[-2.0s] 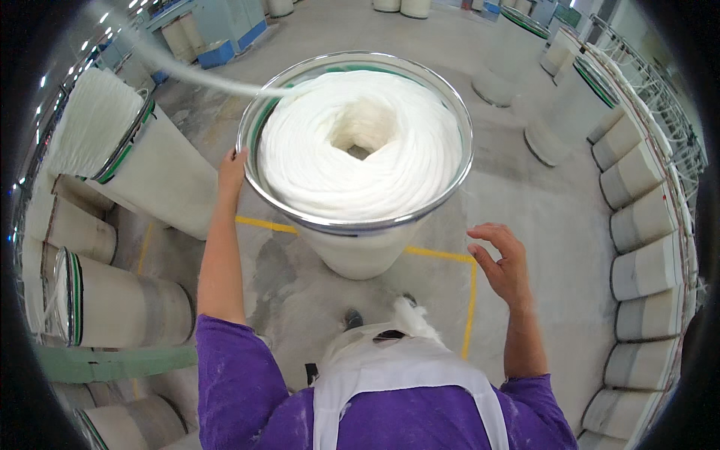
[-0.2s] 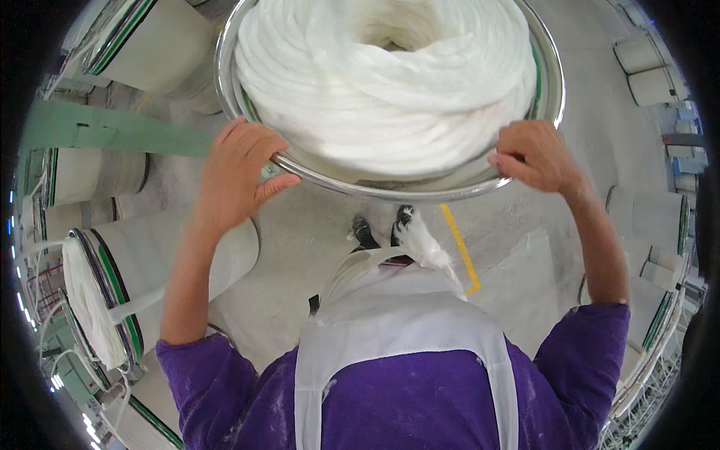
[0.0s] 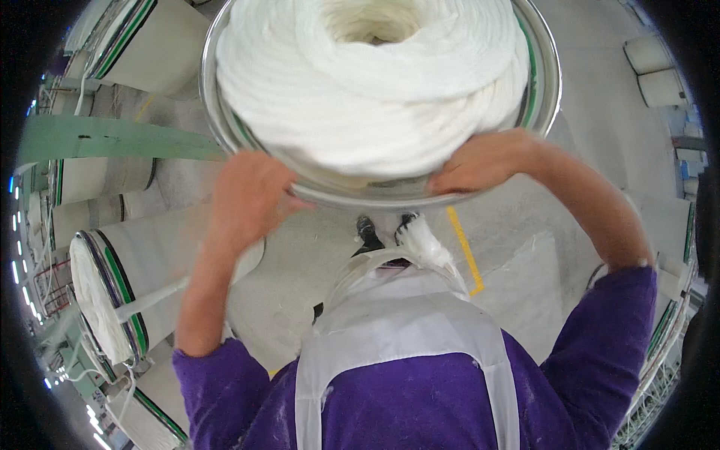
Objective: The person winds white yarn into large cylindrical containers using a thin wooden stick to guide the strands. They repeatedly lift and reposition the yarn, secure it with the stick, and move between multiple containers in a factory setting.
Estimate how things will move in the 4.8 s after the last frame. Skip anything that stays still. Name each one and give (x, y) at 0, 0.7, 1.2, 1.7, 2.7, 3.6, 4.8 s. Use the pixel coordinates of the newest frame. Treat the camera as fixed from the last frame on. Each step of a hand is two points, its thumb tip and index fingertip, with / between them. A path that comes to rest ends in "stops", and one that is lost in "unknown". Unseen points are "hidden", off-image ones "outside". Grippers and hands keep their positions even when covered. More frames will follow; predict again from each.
green-banded can with a low coil of white yarn: (380, 101) (288, 83) stops
coiled bundle of white yarn: (374, 67) (329, 86) (323, 76) (298, 64) (252, 54) (225, 66) (225, 66)
left hand: (308, 205)/(286, 183) (388, 210)/(390, 198) (362, 126)/(362, 102) (337, 100)/(333, 79) (302, 96)/(288, 81) (508, 133)/(504, 122) outside
right hand: (435, 198)/(452, 192) (429, 90)/(415, 83) (417, 100)/(419, 88) (288, 211)/(285, 194) (545, 155)/(549, 131) (500, 134)/(487, 120) outside

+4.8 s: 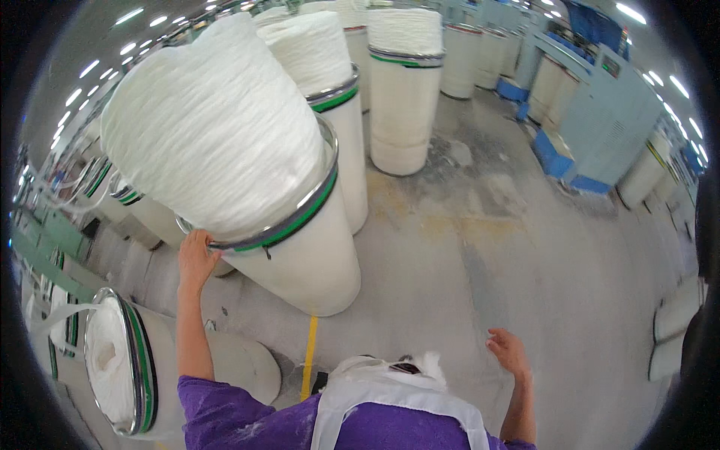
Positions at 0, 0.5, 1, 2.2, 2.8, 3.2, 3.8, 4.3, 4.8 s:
green-banded can piled high with white yarn: (268, 197) (258, 189) (267, 185) (300, 237) (275, 367) (262, 363) (327, 187) (316, 153) (286, 241)
green-banded can piled high with white yarn: (328, 112) (328, 112) (328, 112) (307, 106) (320, 123) (329, 129) (344, 131) (342, 128) (337, 133)
left hand: (219, 254)/(209, 240) (237, 262)/(226, 256) (297, 282)/(292, 280) (339, 227)/(326, 244) (244, 266)/(234, 276) (235, 226)/(221, 243) (379, 293)/(378, 325) (355, 239)/(360, 280) (333, 338)/(340, 379)
right hand: (489, 343)/(493, 332) (421, 201)/(412, 194) (358, 169)/(353, 161) (352, 91)/(354, 89) (326, 114)/(334, 110) (310, 127)/(306, 120) (297, 134)/(297, 131) (300, 134)/(299, 130) (313, 127)/(301, 129)

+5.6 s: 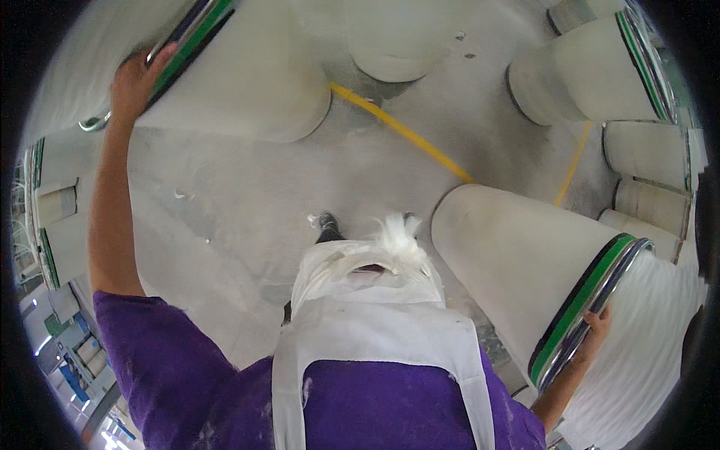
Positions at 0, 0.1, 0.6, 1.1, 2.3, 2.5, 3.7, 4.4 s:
green-banded can piled high with white yarn: (197, 62) (189, 62) (165, 35) hidden hidden hidden hidden hidden
green-banded can piled high with white yarn: (568, 304) (558, 301) (523, 296) (479, 313) hidden hidden hidden hidden
left hand: (172, 52)/(155, 59) (168, 40)/(156, 36) outside/(151, 1) unknown
right hand: (590, 314)/(599, 291) (588, 314)/(595, 293) (575, 312)/(584, 288) (637, 244)/(640, 197) unknown

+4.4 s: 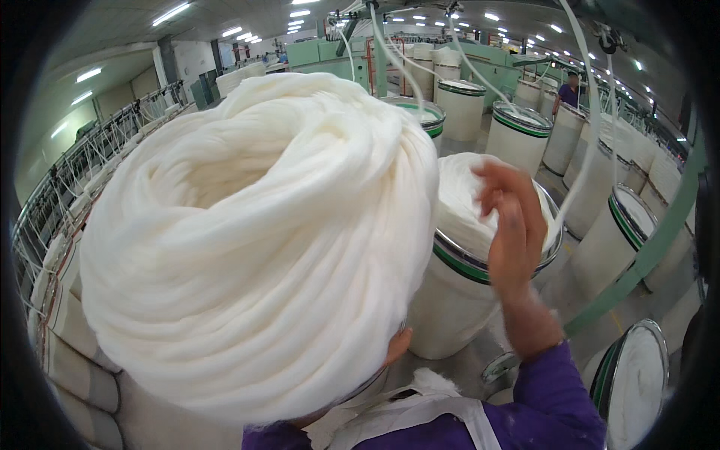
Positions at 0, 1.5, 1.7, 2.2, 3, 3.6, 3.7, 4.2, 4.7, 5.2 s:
green-banded can piled high with white yarn: (264, 264) (305, 274) (316, 282) (327, 305) stops
green-banded can with a rounded coil of white yarn: (467, 253) (467, 253) (467, 253) (449, 255) (462, 268) (474, 266) stops
left hand: (406, 333)/(398, 305) (402, 336)/(398, 295) (395, 342)/(384, 290) (417, 353)/(398, 323) (456, 344)/(410, 290) (420, 350)/(422, 343) (436, 349)/(441, 342) (453, 323)/(455, 335) (423, 367)/(418, 349) (430, 376)/(431, 368)
right hand: (481, 208)/(475, 166) (466, 380)/(464, 374) (490, 364)/(487, 360) (525, 264)/(533, 254) (488, 330)/(498, 323) (428, 361)/(417, 361) (428, 379)/(418, 381) (454, 393)/(447, 396) (484, 431)/(482, 431) (459, 370)/(452, 359)

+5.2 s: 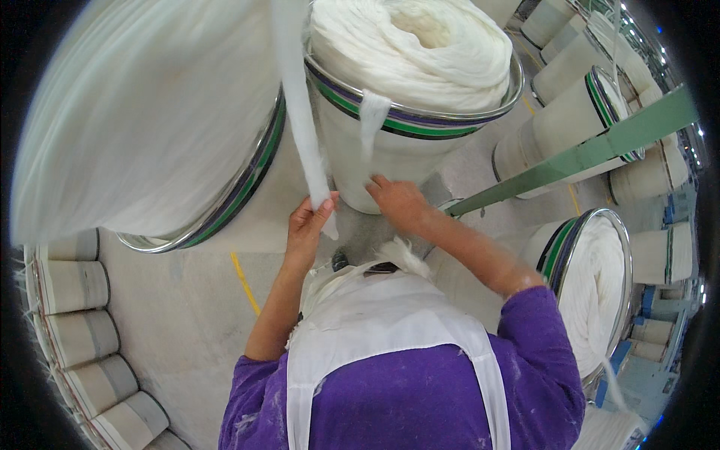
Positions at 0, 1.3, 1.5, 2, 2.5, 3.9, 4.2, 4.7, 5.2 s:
left hand: (330, 202)/(335, 193) (375, 149)/(381, 142) (362, 156)/(379, 152) (348, 119)/(357, 111) (383, 122)/(379, 90) (396, 123)/(401, 88) (417, 136)/(426, 105) (431, 165)/(426, 134) (433, 157)/(442, 146)
right hand: (384, 202)/(375, 189) (401, 160)/(409, 138) (404, 157)/(412, 139) (424, 150)/(412, 154) (402, 190)/(392, 186) (463, 288)/(455, 285) (551, 157)/(514, 175) (385, 39)/(377, 66) (418, 93)/(415, 79)

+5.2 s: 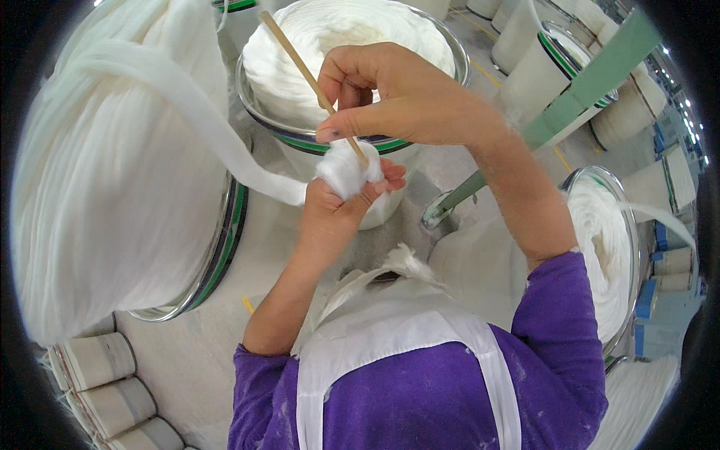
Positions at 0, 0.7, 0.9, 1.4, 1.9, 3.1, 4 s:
green-banded can piled high with white yarn: (632, 399) (632, 399) (632, 399) (632, 399) (632, 399) (632, 399) outside
thin wooden stick: (315, 88) (327, 86) (338, 89) (358, 89) hidden (420, 193) hidden
left hand: (379, 181)/(386, 166) (377, 180)/(392, 169) (374, 176)/(387, 160) (370, 184)/(386, 165) (353, 178)/(356, 168) (296, 268)/(301, 259) (419, 352)/(423, 341)
right hand: (333, 131)/(330, 114) (326, 147)/(347, 128) (335, 149)/(355, 135) (337, 123)/(340, 114) (325, 146)/(324, 127) (414, 189)/(395, 189) (578, 398)/(572, 402)

